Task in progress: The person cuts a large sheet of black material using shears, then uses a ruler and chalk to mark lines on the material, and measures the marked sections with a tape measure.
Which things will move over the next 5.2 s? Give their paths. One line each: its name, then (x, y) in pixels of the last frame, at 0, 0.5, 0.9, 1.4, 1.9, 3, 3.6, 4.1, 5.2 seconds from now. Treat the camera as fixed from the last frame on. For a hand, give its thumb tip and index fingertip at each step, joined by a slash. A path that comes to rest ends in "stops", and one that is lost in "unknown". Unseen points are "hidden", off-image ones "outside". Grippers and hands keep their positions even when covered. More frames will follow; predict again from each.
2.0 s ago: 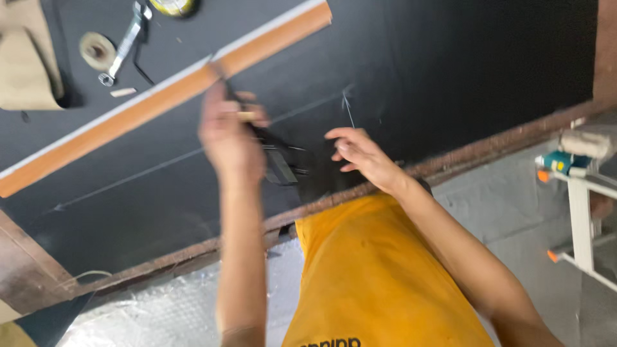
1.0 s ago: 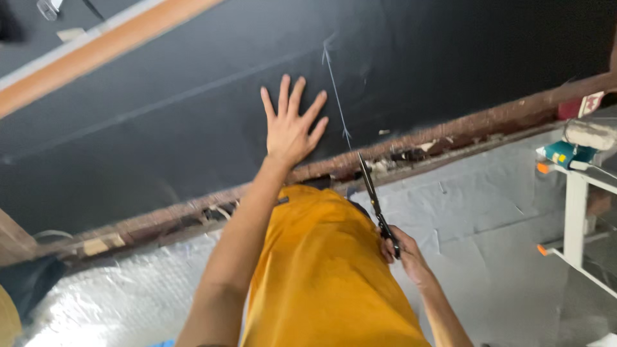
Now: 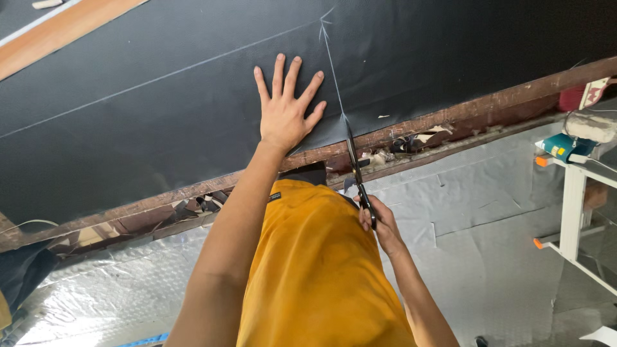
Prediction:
black shears: (359, 178) (358, 170) (358, 159) (353, 137) (349, 120) (352, 98) (387, 51) outside outside
left hand: (324, 106)/(322, 75) (323, 103)/(321, 72) (318, 100)/(317, 73) (317, 99)/(314, 72) (320, 106)/(315, 78) (326, 105)/(320, 76) (303, 62)/(283, 43) (316, 27)/(277, 25) (326, 9)/(288, 20)
right hand: (364, 210)/(356, 200) (363, 202)/(356, 193) (362, 191)/(356, 182) (359, 173)/(350, 165) (356, 160)/(348, 152) (360, 138)/(352, 131) (430, 84)/(414, 89) outside outside

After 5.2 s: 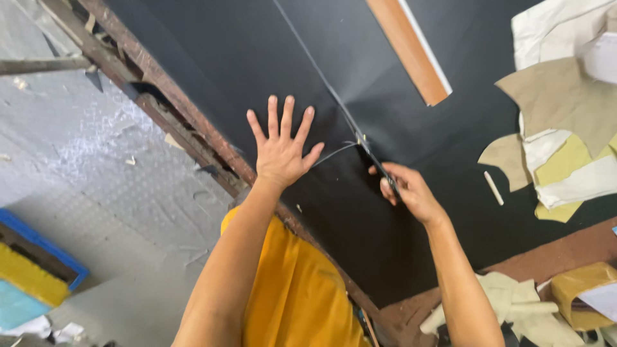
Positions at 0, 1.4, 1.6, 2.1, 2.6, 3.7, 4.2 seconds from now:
black shears: (366, 147) (336, 91) (332, 90) (325, 85) (319, 78) (322, 77) (300, 57)
left hand: (322, 147)/(311, 109) (336, 156)/(326, 121) (336, 161)/(325, 127) (342, 178)/(335, 146) (343, 199)/(341, 166) (279, 66)/(249, 23) (275, 77)/(248, 37)
right hand: (385, 183)/(373, 172) (352, 132)/(347, 124) (349, 130)/(342, 124) (342, 123)/(336, 119) (338, 116)/(331, 114) (336, 116)/(331, 114) (318, 100)/(312, 98)

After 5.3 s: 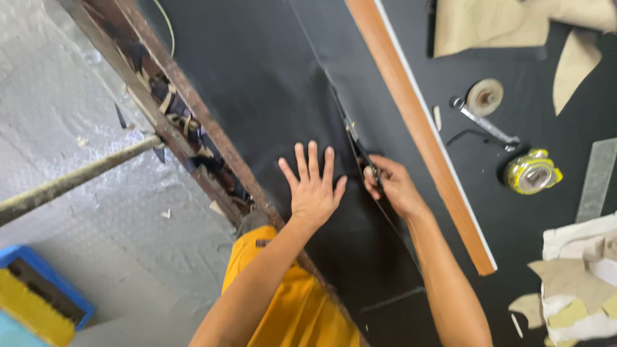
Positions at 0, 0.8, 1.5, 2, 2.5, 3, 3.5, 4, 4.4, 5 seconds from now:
black shears: (353, 133) (323, 100) (300, 61) (272, 18) outside outside (319, 21) (502, 274) outside outside
black material strip: (289, 130) (289, 130) (289, 130) (289, 130) (289, 130) (289, 130) (289, 130) (289, 130) (289, 130) (341, 200)
thin pale string scrap: (169, 24) (169, 24) (169, 24) (169, 24) (169, 24) (169, 24) (169, 24) (122, 56) hidden hidden
left hand: (346, 179)/(329, 148) (293, 75)/(270, 41) (299, 75)/(272, 38) (296, 80)/(270, 43) (299, 83)/(272, 47) (299, 83)/(269, 46) (274, 81)/(254, 47) (117, 102)/(112, 99) (322, 199)/(327, 172) (345, 246)/(364, 209)
right hand: (366, 171)/(357, 161) (356, 153)/(349, 148) (348, 133)/(344, 127) (338, 111)/(332, 110) (331, 86)/(324, 86) (317, 69)/(314, 70) (350, 112)/(342, 107) (439, 253)/(445, 244) (403, 319)/(416, 323) (387, 287)/(390, 291)

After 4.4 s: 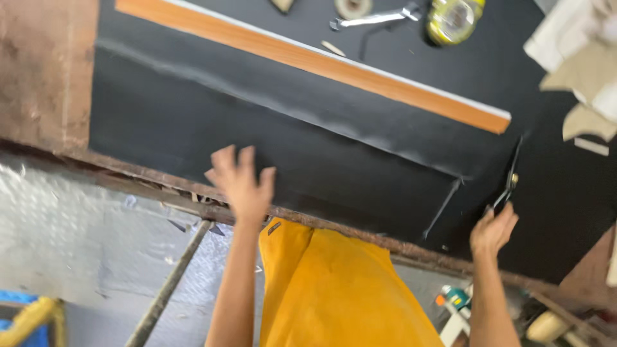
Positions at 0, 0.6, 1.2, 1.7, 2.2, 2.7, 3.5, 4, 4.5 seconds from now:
black shears: (511, 180) (513, 206) (513, 206) (513, 206) (513, 206) (513, 206) (492, 163) (541, 192) (541, 192)
long wooden ruler with white edge: (313, 60) (313, 60) (313, 60) (296, 53) (286, 119) (335, 170) (302, 150) (295, 137) (310, 138)
black material strip: (265, 154) (272, 154) (319, 174) (340, 191) stops
left hand: (270, 170)/(248, 150) (336, 190)/(310, 149) (288, 159)/(264, 132) (222, 122)/(203, 100) (99, 67)/(59, 50) (164, 107)/(142, 90) (323, 181)/(315, 154) (320, 161)/(284, 137) (318, 152)/(288, 129)
right hand: (488, 210)/(507, 202) (427, 193)/(435, 194) (466, 202)/(483, 193) (393, 112)/(414, 82) (407, 179)/(403, 163) (427, 212)/(426, 197) (474, 162)/(484, 163) (483, 207)/(499, 191) (454, 218)/(469, 200)

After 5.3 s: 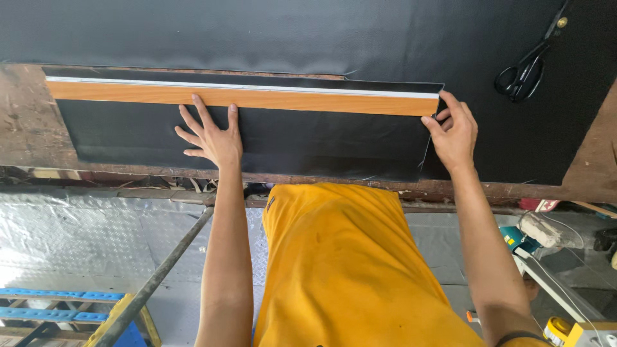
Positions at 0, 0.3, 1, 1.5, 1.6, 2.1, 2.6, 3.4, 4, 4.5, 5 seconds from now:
long wooden ruler with white edge: (246, 96) (249, 98) (248, 100) (244, 104) (244, 104) (240, 102) (238, 104) (237, 106) (241, 105) stops
left hand: (236, 106)/(194, 96) (236, 108)/(195, 97) (241, 111)/(198, 96) (249, 107)/(223, 84) (250, 108)/(224, 84) (216, 110)/(169, 102) (216, 113)/(172, 107) (217, 113)/(172, 107) (255, 112)/(231, 90) stops
right hand: (423, 121)/(440, 93) (424, 120)/(440, 92) (425, 113)/(441, 87) (374, 123)/(377, 95) (374, 123)/(378, 95) (375, 121)/(383, 94) (376, 123)/(383, 95) (379, 121)/(387, 96) stops

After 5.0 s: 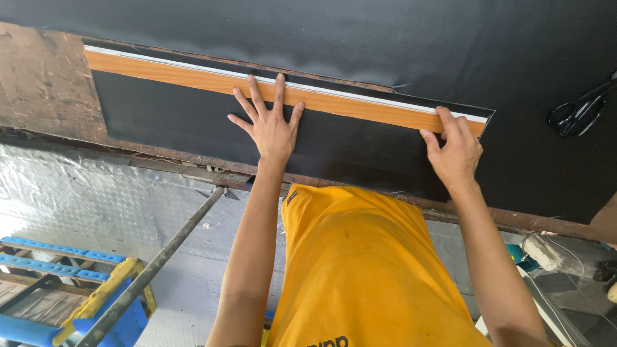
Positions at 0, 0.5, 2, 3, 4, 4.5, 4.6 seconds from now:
long wooden ruler with white edge: (284, 94) (283, 94) (304, 86) (303, 101) stops
white marking pencil: hidden hidden hidden (529, 76) (524, 126) stops
left hand: (304, 104)/(281, 77) (303, 103)/(281, 76) (262, 100)/(229, 83) (252, 101)/(197, 83) (253, 93)/(212, 69) (259, 97)/(201, 77) (261, 99)/(198, 80)
right hand: (422, 132)/(440, 110) (422, 132)/(440, 109) (543, 117)/(558, 103) (520, 80)/(531, 57) (487, 136)/(511, 112) stops

